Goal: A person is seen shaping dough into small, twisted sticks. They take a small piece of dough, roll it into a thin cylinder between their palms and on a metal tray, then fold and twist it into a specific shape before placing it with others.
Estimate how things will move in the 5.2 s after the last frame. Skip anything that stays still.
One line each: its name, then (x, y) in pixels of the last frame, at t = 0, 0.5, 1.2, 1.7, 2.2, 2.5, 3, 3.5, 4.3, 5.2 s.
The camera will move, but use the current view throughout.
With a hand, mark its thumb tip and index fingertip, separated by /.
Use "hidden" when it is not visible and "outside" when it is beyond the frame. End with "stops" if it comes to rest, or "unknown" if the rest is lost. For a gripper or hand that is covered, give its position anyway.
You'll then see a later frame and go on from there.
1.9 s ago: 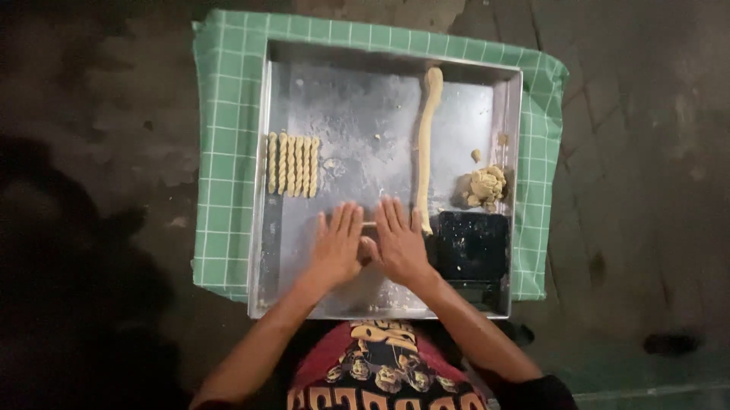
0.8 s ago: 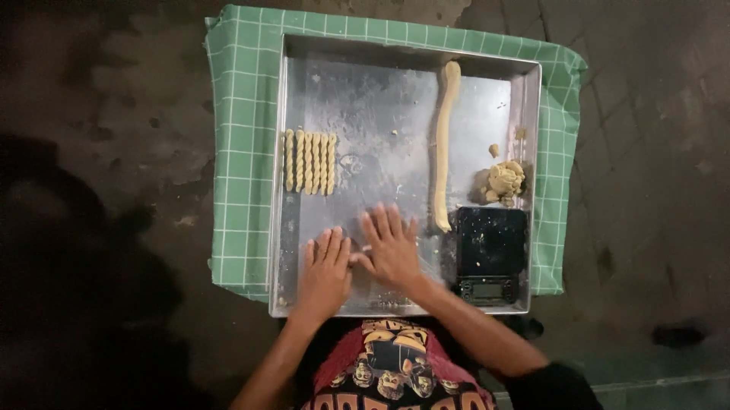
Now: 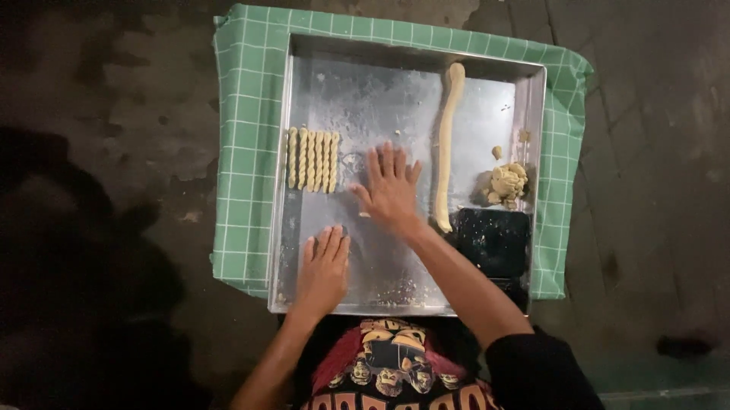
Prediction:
thin dough strand: (367, 215) (368, 213) (388, 207) (387, 214) (385, 220) (384, 224) (384, 227) (383, 229) (382, 223) (379, 220)
left hand: (345, 261)/(344, 238) (340, 260)/(343, 238) (339, 259)/(342, 234) (382, 240)/(385, 205) (378, 232)/(380, 194) (389, 275)/(374, 233) (382, 278)/(377, 230) (382, 278)/(376, 232) (376, 270)/(373, 218) (381, 249)/(364, 210)
right hand: (354, 187)/(373, 151) (352, 184)/(372, 148) (379, 164)/(402, 128) (382, 238)/(395, 200) (377, 235)/(394, 194) (383, 285)/(402, 237) (376, 278)/(395, 230) (376, 280)/(394, 232) (368, 270)/(386, 222) (377, 256)/(393, 215)

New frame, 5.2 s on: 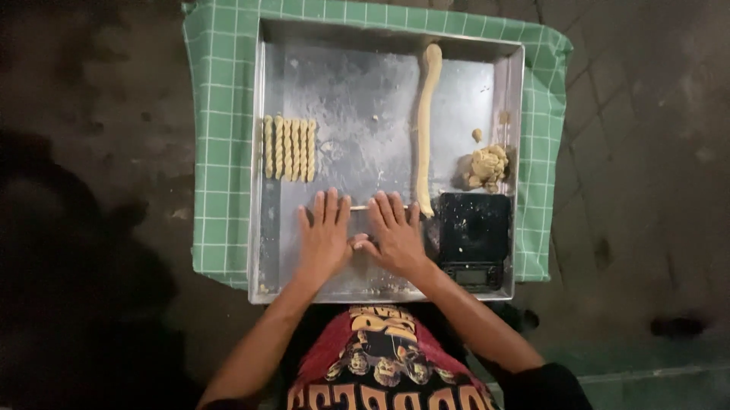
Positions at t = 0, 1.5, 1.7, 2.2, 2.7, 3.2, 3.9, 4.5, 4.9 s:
thin dough strand: (360, 207) (360, 217) (363, 227) (363, 221) (358, 222) (352, 217) (361, 216) (357, 218) (356, 228)
left hand: (364, 236)/(345, 197) (363, 253)/(355, 210) (362, 276)/(339, 231) (363, 259)/(337, 217) (351, 267)/(332, 223) (344, 258)/(326, 214) (356, 254)/(336, 212) (358, 263)/(355, 213) (362, 280)/(343, 234)
right hand: (360, 243)/(376, 202) (356, 255)/(366, 211) (377, 280)/(389, 235) (374, 270)/(388, 225) (340, 283)/(351, 229) (339, 267)/(350, 217) (388, 246)/(400, 212) (353, 260)/(364, 215) (365, 285)/(377, 238)

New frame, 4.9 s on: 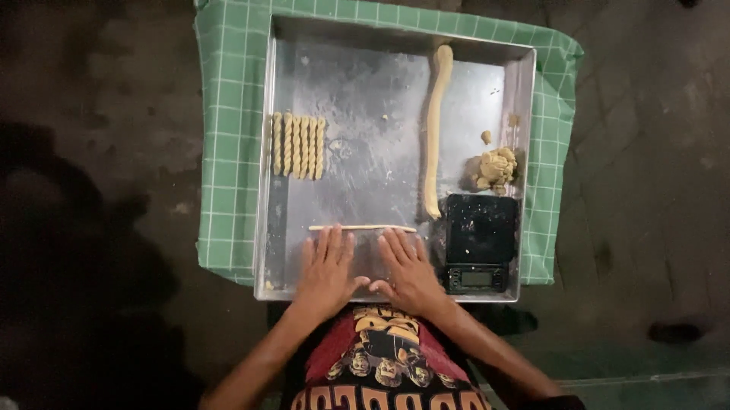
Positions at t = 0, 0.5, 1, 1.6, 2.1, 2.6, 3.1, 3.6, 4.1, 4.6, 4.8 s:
thin dough strand: (363, 227) (364, 205) (364, 221) (364, 227) (364, 232) (366, 222) (365, 210) stops
left hand: (367, 279)/(349, 233) (367, 245)/(354, 201) (370, 267)/(351, 224) (355, 251)/(358, 210) (362, 280)/(344, 238) (366, 253)/(348, 210) (359, 250)/(359, 205) (342, 241)/(317, 205) (342, 241)/(320, 202) (342, 250)/(316, 205) (342, 247)/(316, 201)
right hand: (371, 284)/(384, 237) (364, 253)/(380, 207) (385, 285)/(402, 247) (354, 252)/(371, 209) (373, 298)/(387, 254) (376, 254)/(392, 212) (356, 252)/(369, 206) (415, 248)/(428, 217) (413, 245)/(422, 223) stops

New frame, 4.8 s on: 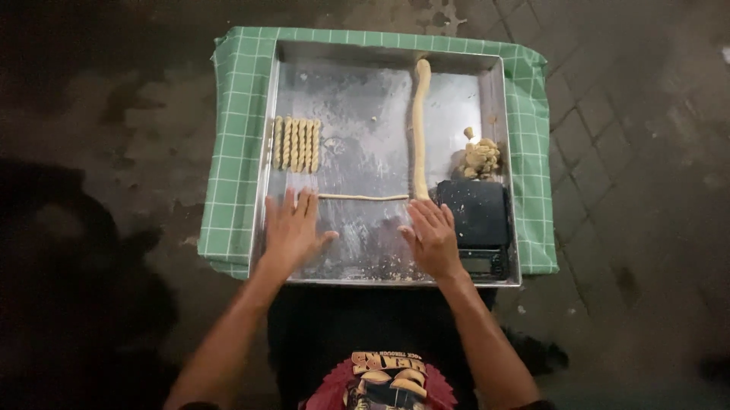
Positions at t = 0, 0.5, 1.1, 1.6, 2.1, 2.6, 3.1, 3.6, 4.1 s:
left hand: (336, 233)/(312, 190) (325, 230)/(297, 197) (362, 232)/(349, 190) (358, 240)/(348, 200) (312, 211)/(309, 192) (331, 223)/(324, 221) (350, 226)/(344, 228) (360, 229)/(354, 233) (360, 232)/(358, 236)
right hand: (403, 227)/(410, 206) (411, 223)/(415, 212) (367, 238)/(378, 200) (369, 238)/(377, 201) (401, 205)/(404, 192) (389, 218)/(395, 209) (397, 214)/(403, 213) (375, 224)/(383, 224) (375, 230)/(377, 228)

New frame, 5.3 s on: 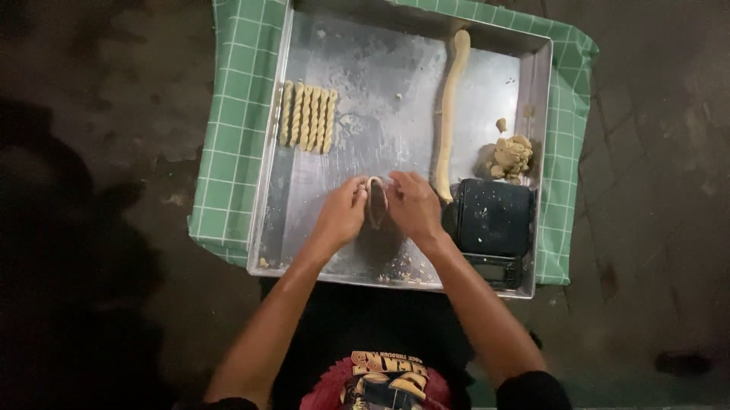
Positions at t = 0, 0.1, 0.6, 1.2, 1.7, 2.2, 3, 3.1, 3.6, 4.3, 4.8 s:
left hand: (363, 190)/(366, 182) (364, 188)/(365, 178) (363, 197)/(366, 189) (366, 214)/(366, 210) (380, 215)/(379, 228) (370, 203)/(372, 207) (353, 205)/(351, 203) (354, 206)/(350, 201) (357, 209)/(354, 200) (370, 207)/(370, 207) (361, 205)/(358, 202)
right hand: (390, 183)/(390, 174) (389, 187)/(390, 178) (380, 201)/(376, 189) (387, 224)/(385, 209) (390, 221)/(387, 206) (389, 192)/(385, 176) (376, 196)/(372, 177) (370, 206)/(376, 186) (375, 214)/(373, 195) (381, 196)/(385, 182) (374, 214)/(384, 205)

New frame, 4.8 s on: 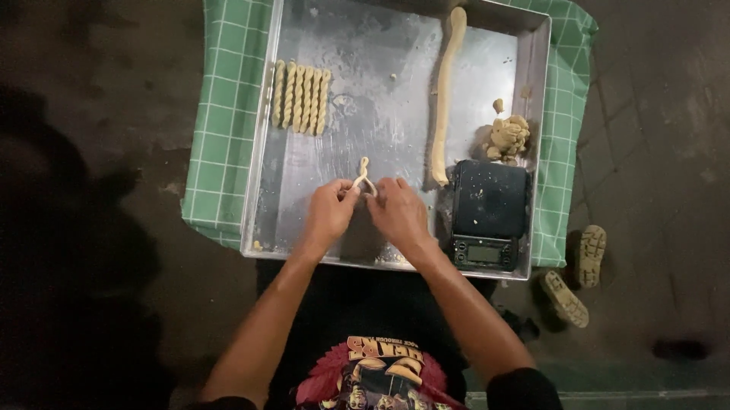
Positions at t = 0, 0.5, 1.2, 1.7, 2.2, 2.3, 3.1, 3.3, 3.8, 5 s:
left hand: (357, 189)/(354, 186) (367, 195)/(364, 191) (369, 197)/(373, 198) (355, 197)/(355, 197) (369, 203)/(367, 196) (369, 199)/(369, 200) (368, 204)/(361, 209) (371, 204)/(366, 204) (369, 200)/(366, 207) (373, 202)/(376, 210)
right hand: (370, 197)/(380, 188) (383, 188)/(384, 188) (377, 194)/(370, 188) (371, 201)/(371, 184) (382, 196)/(383, 183) (379, 197)/(381, 184) (380, 201)/(383, 197) (377, 201)/(382, 197) (383, 206)/(380, 198) (387, 206)/(385, 197)

